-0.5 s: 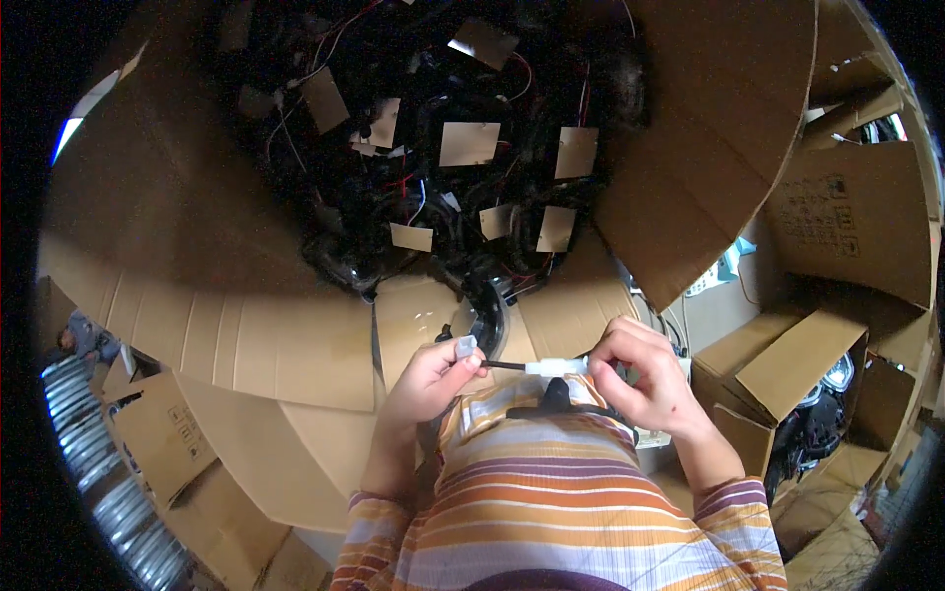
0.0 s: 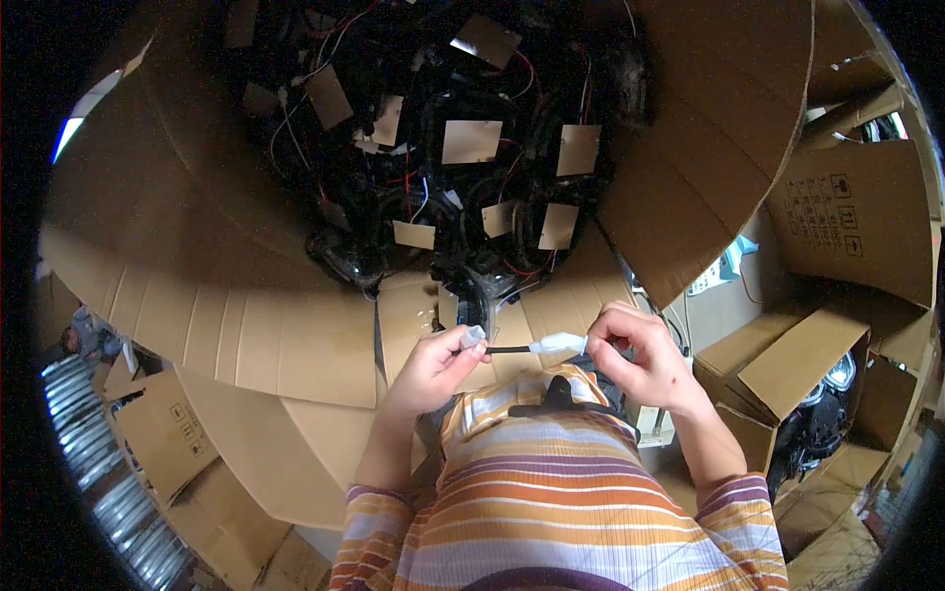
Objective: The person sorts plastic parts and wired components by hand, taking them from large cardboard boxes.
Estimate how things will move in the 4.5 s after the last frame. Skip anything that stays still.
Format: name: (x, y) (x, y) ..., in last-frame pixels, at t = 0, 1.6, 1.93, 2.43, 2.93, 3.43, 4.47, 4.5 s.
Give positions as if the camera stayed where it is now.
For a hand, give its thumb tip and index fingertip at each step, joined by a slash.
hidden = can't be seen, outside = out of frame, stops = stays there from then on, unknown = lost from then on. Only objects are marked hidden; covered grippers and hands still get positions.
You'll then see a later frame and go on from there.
black lamp with wires and white plugs: (546, 146) (546, 146) (546, 146) (544, 149) (463, 345) (475, 299) (485, 339) (486, 338)
white test connector: (577, 344) (581, 377) (594, 352) (607, 370) (571, 406) (586, 377) stops
left hand: (478, 347)/(484, 350) (256, 411)/(259, 406) (465, 266)/(462, 240) (583, 122)/(568, 132) (504, 300)/(522, 281) (504, 381)/(521, 380) (514, 390)/(517, 405) (508, 382)/(515, 397)
right hand: (596, 349)/(601, 348) (601, 378)/(604, 381) (610, 358)/(608, 363) (626, 375)/(623, 380) (592, 408)/(596, 408) (601, 380)/(605, 390) (603, 385)/(610, 388) (612, 379)/(620, 384)

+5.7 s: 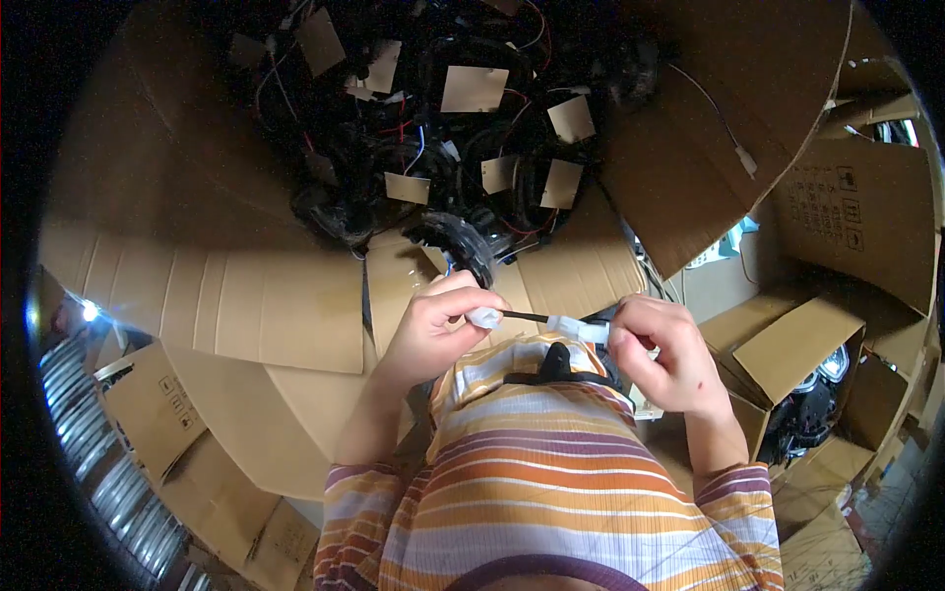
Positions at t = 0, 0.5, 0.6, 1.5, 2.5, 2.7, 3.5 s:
black lamp with wires and white plugs: (455, 247) (461, 282) (444, 302) hidden hidden hidden hidden
white test connector: (595, 332) (608, 346) (628, 338) (563, 345) (560, 353) (560, 345) (569, 352)
left hand: (492, 319)/(499, 315) (432, 369)/(436, 361) (358, 393)/(362, 375) (258, 431)/(249, 422) (326, 565)/outside (404, 50)/(459, 25) outside
right hand: (623, 335)/(625, 347) (630, 345)/(632, 355) (648, 337)/(649, 352) (577, 355)/(583, 365) (582, 353)/(586, 365) (577, 346)/(582, 356) (588, 353)/(590, 361)

